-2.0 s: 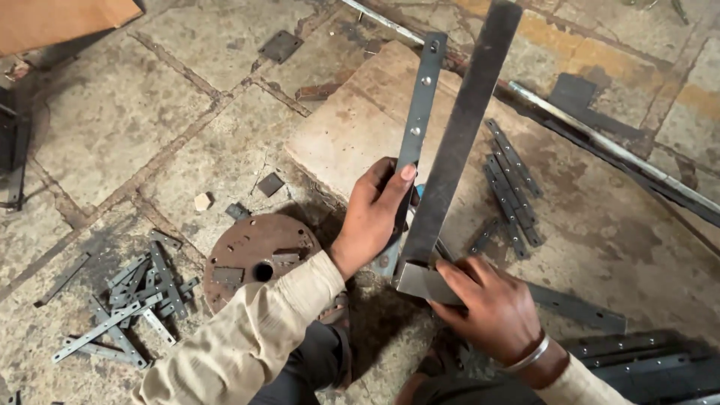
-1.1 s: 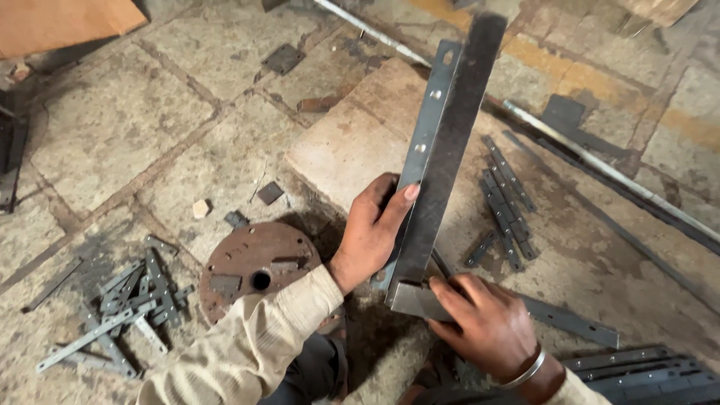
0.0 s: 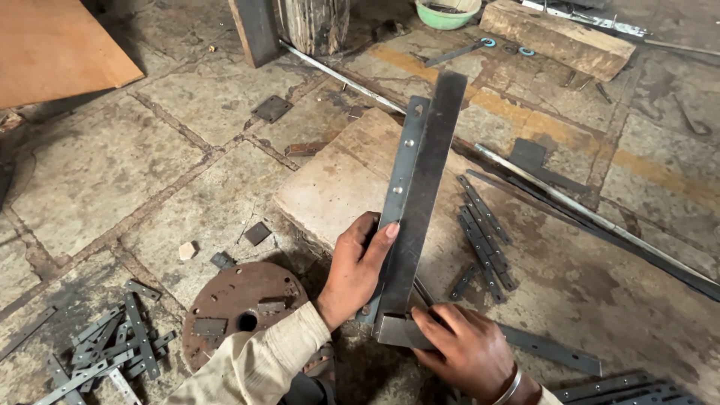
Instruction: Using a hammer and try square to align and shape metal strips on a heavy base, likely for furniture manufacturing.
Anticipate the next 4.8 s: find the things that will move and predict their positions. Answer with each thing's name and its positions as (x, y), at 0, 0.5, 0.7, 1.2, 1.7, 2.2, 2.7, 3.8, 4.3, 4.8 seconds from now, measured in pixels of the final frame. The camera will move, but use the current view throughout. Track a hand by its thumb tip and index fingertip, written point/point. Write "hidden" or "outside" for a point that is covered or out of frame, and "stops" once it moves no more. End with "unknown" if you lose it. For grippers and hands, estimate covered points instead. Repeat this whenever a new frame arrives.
steel try square: (423, 205) (423, 205) (422, 204) (423, 202) (424, 194) (427, 190) (429, 184) (431, 193) (421, 198) (419, 200)
left hand: (393, 226)/(386, 241) (395, 227)/(387, 242) (394, 227)/(390, 238) (392, 225)/(383, 241) (391, 221)/(382, 240) (386, 217)/(378, 242) (385, 217)/(379, 241) (385, 209)/(387, 225) (391, 214)/(387, 221) (389, 218)/(388, 223)

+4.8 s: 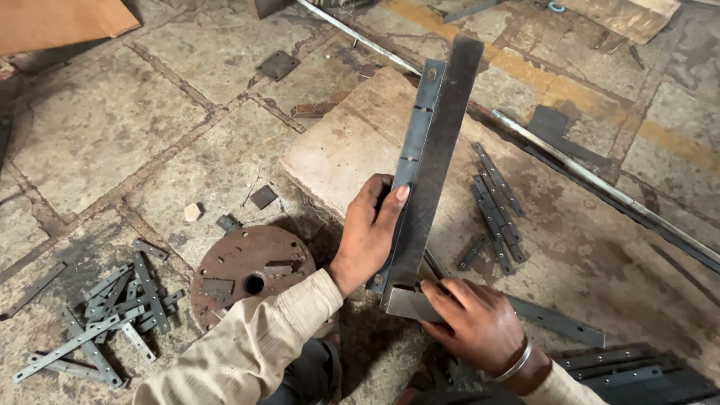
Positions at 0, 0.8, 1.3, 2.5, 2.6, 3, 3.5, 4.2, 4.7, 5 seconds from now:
steel try square: (434, 171) (436, 164) (439, 163) (437, 168) (438, 168) (436, 170) (437, 164) (429, 176) (436, 163) (447, 158)
blue-grey metal strip with holes: (406, 174) (409, 167) (412, 166) (410, 170) (408, 171) (409, 169) (410, 160) (403, 150) (405, 148) (413, 146)
left hand: (403, 188)/(401, 194) (404, 183)/(404, 197) (405, 181)/(408, 192) (404, 186)/(407, 196) (403, 187)/(406, 197) (403, 184)/(406, 194) (404, 176)/(408, 186) (399, 165)/(402, 176) (399, 167)/(404, 174) (407, 170)/(408, 165)
right hand: (427, 325)/(425, 283) (429, 319)/(426, 280) (429, 319)/(428, 280) (429, 324)/(427, 281) (430, 324)/(426, 282) (429, 324)/(427, 283) (429, 328)/(426, 286) (425, 337)/(418, 296) stops

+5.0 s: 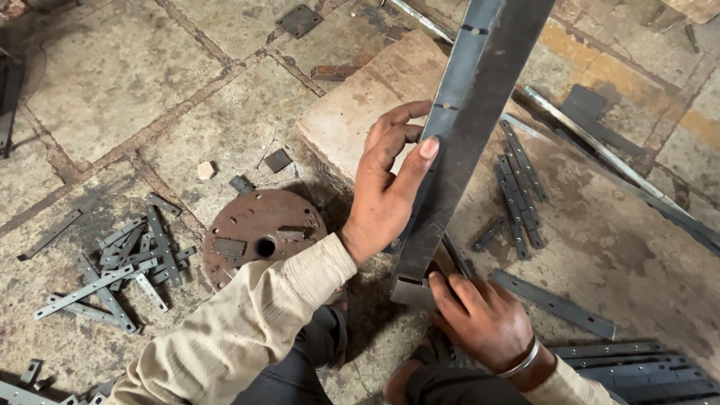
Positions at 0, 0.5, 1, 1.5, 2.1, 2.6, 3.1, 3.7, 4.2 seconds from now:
steel try square: (472, 135) (475, 135) (460, 136) (457, 137) (455, 141) (491, 148) (554, 229) (553, 244) (556, 246)
blue-grey metal strip with holes: (442, 118) (444, 115) (435, 111) (431, 114) (431, 118) (422, 126) (421, 165) (430, 159) (429, 163)
left hand: (433, 144)/(434, 140) (433, 143)/(439, 145) (425, 135)/(432, 145) (424, 136)/(428, 148) (423, 139)/(425, 154) (414, 133)/(421, 149) (419, 143)/(420, 166) (419, 129)/(427, 162) (416, 130)/(424, 165)
right hand: (438, 310)/(433, 277) (436, 311)/(434, 277) (437, 322)/(433, 281) (437, 322)/(431, 280) (438, 322)/(432, 281) (445, 286)/(462, 257) (504, 252)/(524, 257) (500, 273)/(519, 267) (505, 260)/(516, 255)

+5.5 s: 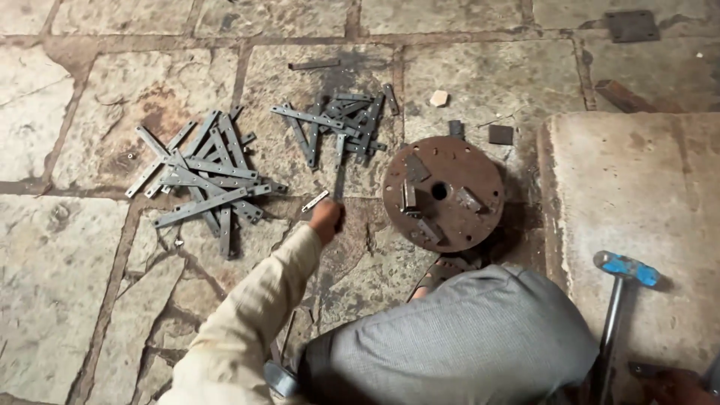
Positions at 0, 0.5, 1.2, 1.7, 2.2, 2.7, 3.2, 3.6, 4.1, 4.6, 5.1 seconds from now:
blue-grey metal strip with holes: (339, 180) (315, 133) hidden hidden hidden hidden (383, 135) stops
brownish metal strip with holes: outside outside outside outside outside outside outside outside outside outside (632, 226)
blue-headed hammer: (613, 315) (613, 315) (613, 315) (613, 315) (613, 315) (613, 315) (613, 315) (613, 315) (622, 334) (623, 352) (627, 340)
left hand: (341, 203)/(343, 210) (327, 175)/(317, 172) outside outside/(717, 281) outside outside/(708, 270) outside outside outside outside (600, 247)/(590, 238)
right hand: (639, 381)/(643, 377) (644, 363)/(653, 355) outside (700, 393)/outside (661, 365)/(685, 378) (714, 354)/outside outside/(694, 307) (589, 369)/(619, 374) (592, 376)/(611, 376) (591, 382)/(613, 383) (588, 386)/(609, 391)

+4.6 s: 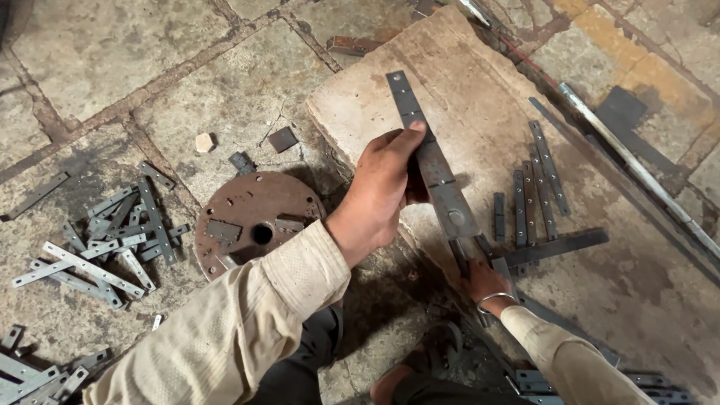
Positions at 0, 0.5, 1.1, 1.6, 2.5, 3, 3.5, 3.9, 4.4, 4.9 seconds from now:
brownish metal strip with holes: (429, 152) (388, 163) (404, 186) (406, 188) (400, 202) (389, 207) (385, 214) (368, 192) (436, 154) (408, 184)
blue-headed hammer: (457, 250) (449, 237) (434, 228) (429, 190) (438, 196) (411, 203) (405, 199) (445, 205) (452, 209) (443, 206)
left hand: (420, 122)/(430, 144) (383, 194)/(376, 189) (386, 228)/(387, 237) (393, 222)/(391, 240) (385, 238)/(380, 254) (375, 251)/(373, 267) (368, 260)/(366, 276) (353, 230)/(350, 226) (427, 189)/(429, 174) (398, 221)/(401, 235)
right hand: (461, 281)/(472, 268) (460, 287)/(474, 276) (451, 264)/(451, 272) (449, 225)/(449, 224) (454, 229)/(460, 238) (455, 235)/(454, 251) (436, 226)/(449, 237) (461, 232)/(473, 247) (467, 234)/(473, 253) (466, 236)/(466, 254)

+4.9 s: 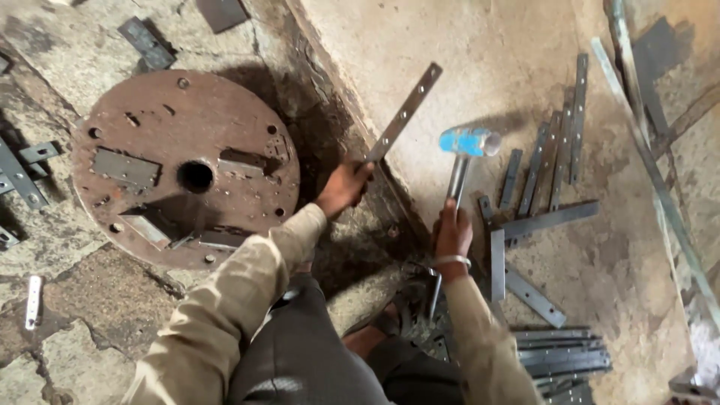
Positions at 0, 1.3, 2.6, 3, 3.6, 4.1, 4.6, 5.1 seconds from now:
brownish metal strip with holes: (398, 121) (381, 146) (435, 131) (428, 126) (400, 124) (412, 87) (408, 82) (403, 100)
blue-headed hammer: (456, 189) (508, 161) (483, 177) (481, 175) (460, 193) (501, 174) (502, 176) (503, 169)
left hand: (371, 165)/(369, 178) (351, 195)/(346, 207) (432, 149)/(448, 170) (423, 144)/(443, 170) (385, 186)/(376, 177) (391, 142)/(386, 148) (389, 154)/(384, 164) (381, 167)/(371, 172)
right hand: (451, 201)/(442, 217) (483, 191)/(465, 195) (473, 188)/(475, 196) (470, 185)/(472, 198) (442, 215)/(432, 232) (469, 221)/(452, 219) (466, 217)/(452, 216) (472, 214)/(455, 214)

